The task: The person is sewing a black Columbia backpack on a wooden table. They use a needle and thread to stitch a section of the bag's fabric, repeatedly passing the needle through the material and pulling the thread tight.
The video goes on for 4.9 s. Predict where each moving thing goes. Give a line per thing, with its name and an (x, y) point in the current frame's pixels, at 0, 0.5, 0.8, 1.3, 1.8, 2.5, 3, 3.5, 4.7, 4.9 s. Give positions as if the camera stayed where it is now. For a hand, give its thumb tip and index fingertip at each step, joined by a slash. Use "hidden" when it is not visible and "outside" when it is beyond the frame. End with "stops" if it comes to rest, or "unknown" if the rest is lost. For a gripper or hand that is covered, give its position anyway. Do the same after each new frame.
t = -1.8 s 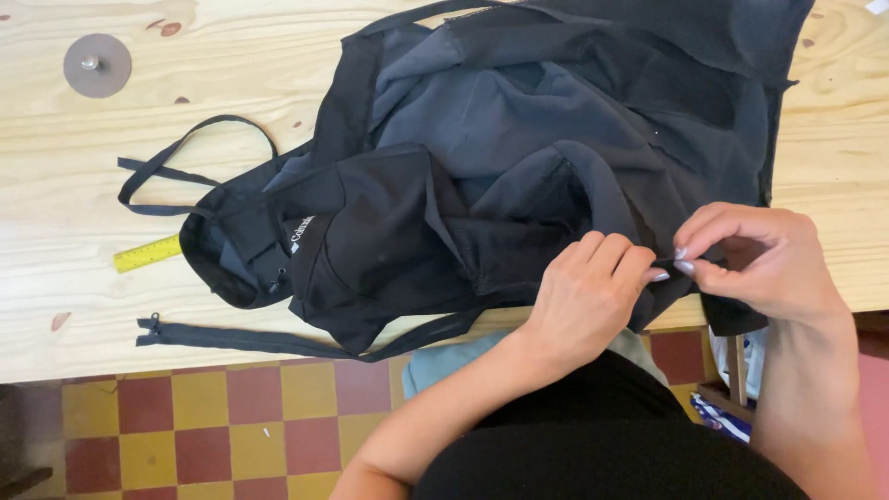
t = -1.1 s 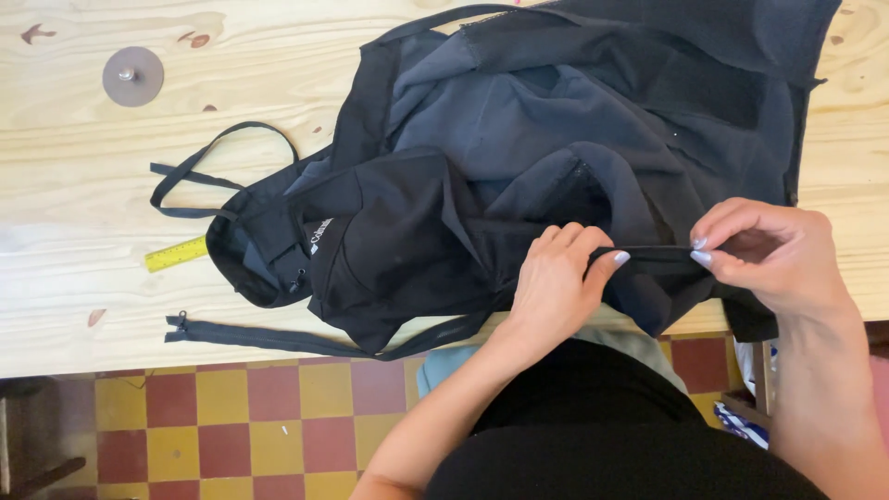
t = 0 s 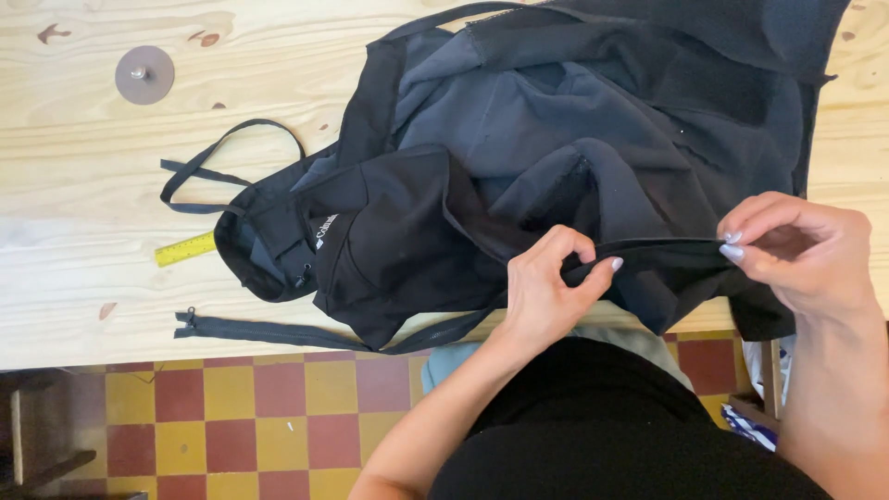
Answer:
black Columbia jacket: (556, 167) (554, 167) (556, 168) (558, 164) (554, 163) (556, 167) (554, 156) (557, 149) (557, 141) (546, 138)
black zipper strip with slider: (439, 333) (437, 343) (436, 345) (432, 341) (430, 339) (434, 340) (434, 333) (446, 298) (472, 266) (464, 261)
left hand: (610, 259)/(585, 266) (620, 274)/(609, 262) (613, 263)/(583, 267) (575, 252)/(600, 257) (615, 256)/(610, 249) (598, 257)/(614, 242) (601, 240)/(621, 227) (623, 212)/(629, 196) (621, 183)/(619, 179) (620, 182)/(616, 177)
right hand: (729, 254)/(738, 242) (716, 259)/(722, 248) (702, 261)/(710, 254) (646, 261)/(655, 254) (659, 253)/(667, 246) (664, 254)/(669, 247) (648, 248)/(659, 238) (645, 231)/(659, 222) (699, 149)/(694, 148) (711, 126)/(707, 126)

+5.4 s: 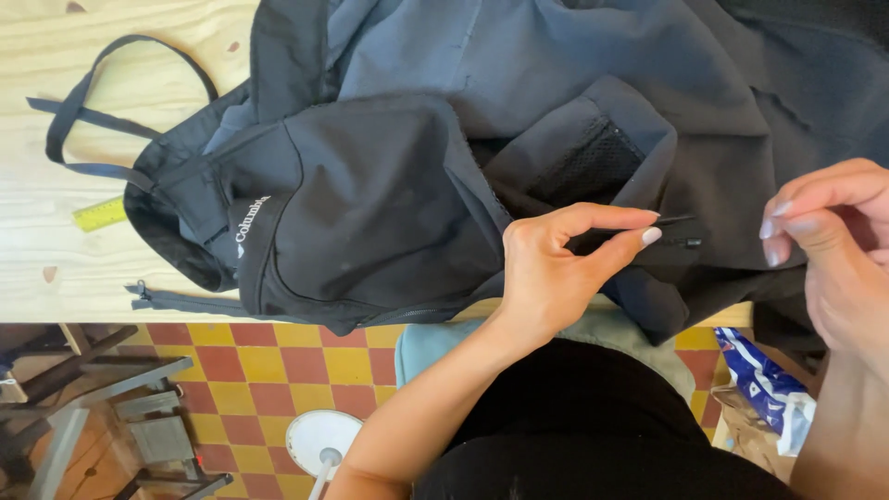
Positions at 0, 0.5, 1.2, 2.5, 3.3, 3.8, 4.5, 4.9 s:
small metal sewing pin: (778, 226) (672, 244) (675, 233) (695, 254) (687, 236) hidden hidden hidden
left hand: (645, 231)/(646, 220) (648, 231)/(651, 221) (647, 227)/(652, 219) (660, 234)/(673, 229) (650, 230)/(670, 222) (663, 239)/(684, 235) (668, 262)/(669, 262) (656, 272)/(669, 276)
right hand: (791, 204)/(792, 212) (695, 245)/(688, 241) (697, 251)/(699, 236) (717, 262)/(716, 255) (717, 237)/(714, 246) (696, 256)/(706, 236) (703, 259)/(687, 255) (705, 293)/(675, 273)

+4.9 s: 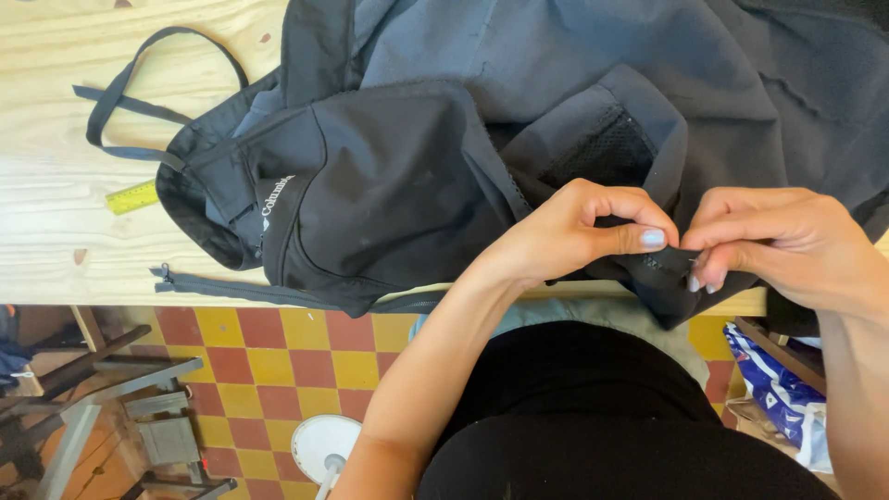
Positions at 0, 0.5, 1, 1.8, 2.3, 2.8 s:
black Columbia jacket: (539, 122) (536, 123) (536, 121) (531, 143) (560, 129) (603, 141)
black zipper strip with slider: (414, 301) (413, 303) (412, 303) (419, 319) (438, 181) (383, 273)
left hand: (664, 237)/(677, 244) (663, 248)/(666, 260) (657, 257)/(658, 261) (580, 304)/(572, 296) (400, 216)/(389, 205) (292, 296)/(307, 323)
right hand: (712, 265)/(683, 247) (697, 267)/(680, 259) (675, 279)/(672, 274) (745, 279)/(790, 266) outside outside

